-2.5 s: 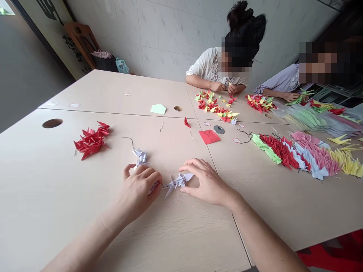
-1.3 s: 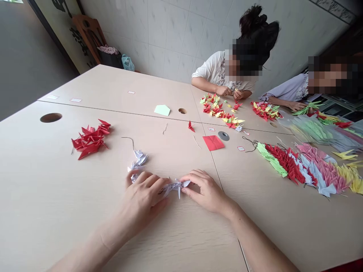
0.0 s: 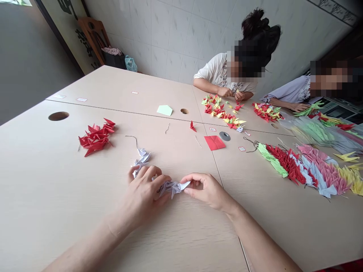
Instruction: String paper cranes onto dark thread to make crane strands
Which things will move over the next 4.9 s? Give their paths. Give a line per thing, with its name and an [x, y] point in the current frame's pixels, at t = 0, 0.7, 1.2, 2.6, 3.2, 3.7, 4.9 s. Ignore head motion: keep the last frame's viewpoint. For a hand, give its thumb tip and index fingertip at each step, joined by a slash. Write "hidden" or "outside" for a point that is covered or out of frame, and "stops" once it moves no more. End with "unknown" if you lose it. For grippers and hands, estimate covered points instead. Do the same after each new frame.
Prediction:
left hand: [166, 189]/[170, 182] [165, 182]/[168, 186] [165, 183]/[169, 188] [153, 184]/[157, 187] [157, 184]/[156, 187] [165, 183]/[164, 188] [164, 183]/[165, 186]
right hand: [184, 190]/[180, 186] [188, 183]/[182, 185] [183, 188]/[180, 185] [173, 192]/[166, 179] [185, 175]/[178, 171] [190, 190]/[183, 181] [183, 187]/[181, 189]

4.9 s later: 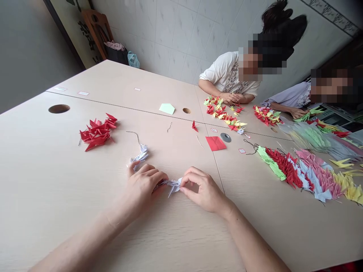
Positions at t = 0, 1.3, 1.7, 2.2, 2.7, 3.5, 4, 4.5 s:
left hand: [165, 181]/[166, 184] [169, 182]/[168, 184] [164, 184]/[169, 174] [160, 185]/[164, 182] [163, 181]/[166, 185] [165, 180]/[167, 186] [170, 189]/[171, 183] [169, 187]/[170, 187]
right hand: [184, 186]/[182, 187] [185, 184]/[187, 186] [182, 194]/[180, 172] [179, 197]/[174, 180] [185, 184]/[181, 184] [187, 192]/[179, 183] [181, 192]/[177, 184] [180, 199]/[176, 186]

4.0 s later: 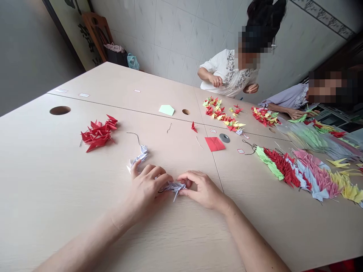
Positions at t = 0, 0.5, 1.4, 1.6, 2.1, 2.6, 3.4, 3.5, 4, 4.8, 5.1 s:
strand of pale lavender paper cranes on dark thread: [172, 187] [173, 188] [171, 188] [170, 188] [172, 186] [173, 185] [167, 191] [166, 192] [171, 194] [171, 189] [152, 185]
left hand: [170, 188]/[171, 183] [169, 187]/[171, 187] [154, 184]/[156, 188] [155, 184]/[155, 189] [156, 181]/[156, 186] [156, 180]/[156, 186] [154, 181]/[156, 186] [154, 181]/[156, 185] [155, 180]/[157, 183] [148, 172]/[155, 170] [151, 184]/[152, 177]
right hand: [181, 192]/[177, 184] [180, 199]/[176, 186] [180, 187]/[178, 187] [183, 188]/[180, 188] [182, 196]/[180, 188] [189, 189]/[182, 188] [172, 191]/[172, 192] [172, 192]/[173, 194] [184, 204]/[184, 190] [189, 184]/[181, 182] [168, 188]/[167, 188]

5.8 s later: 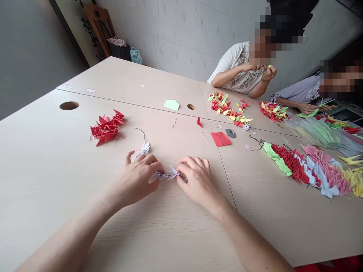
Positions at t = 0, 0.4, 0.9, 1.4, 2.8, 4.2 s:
left hand: [154, 178]/[161, 175] [165, 176]/[168, 172] [163, 175]/[165, 177] [162, 172]/[163, 173] [160, 181]/[165, 175] [164, 172]/[161, 176]
right hand: [179, 174]/[178, 177] [180, 176]/[179, 176] [178, 178]/[175, 175] [180, 177]/[177, 183] [188, 175]/[184, 172] [185, 180]/[187, 180]

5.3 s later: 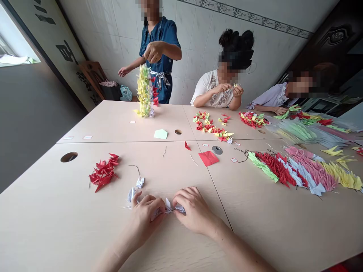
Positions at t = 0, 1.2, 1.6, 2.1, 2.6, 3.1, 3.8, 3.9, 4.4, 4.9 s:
right hand: [177, 210]/[175, 209] [175, 210]/[174, 209] [177, 210]/[177, 207] [169, 214]/[171, 211] [174, 210]/[169, 210] [176, 210]/[171, 210] [189, 215]/[185, 211] [190, 212]/[184, 210] [171, 219]/[172, 206] [172, 210]/[173, 210]

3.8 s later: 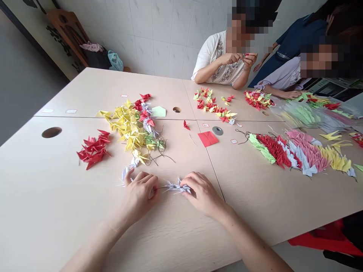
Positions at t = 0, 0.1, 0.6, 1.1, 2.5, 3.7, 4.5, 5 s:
left hand: [153, 188]/[154, 193] [153, 187]/[154, 192] [153, 188]/[154, 192] [151, 190]/[154, 193] [168, 188]/[168, 181] [166, 189]/[170, 180] [165, 188]/[167, 183] [161, 184]/[163, 187]
right hand: [185, 192]/[180, 189] [186, 190]/[180, 188] [166, 196]/[167, 184] [167, 188]/[168, 188] [183, 183]/[181, 181] [183, 183]/[180, 184] [183, 181]/[180, 184] [174, 186]/[173, 184]

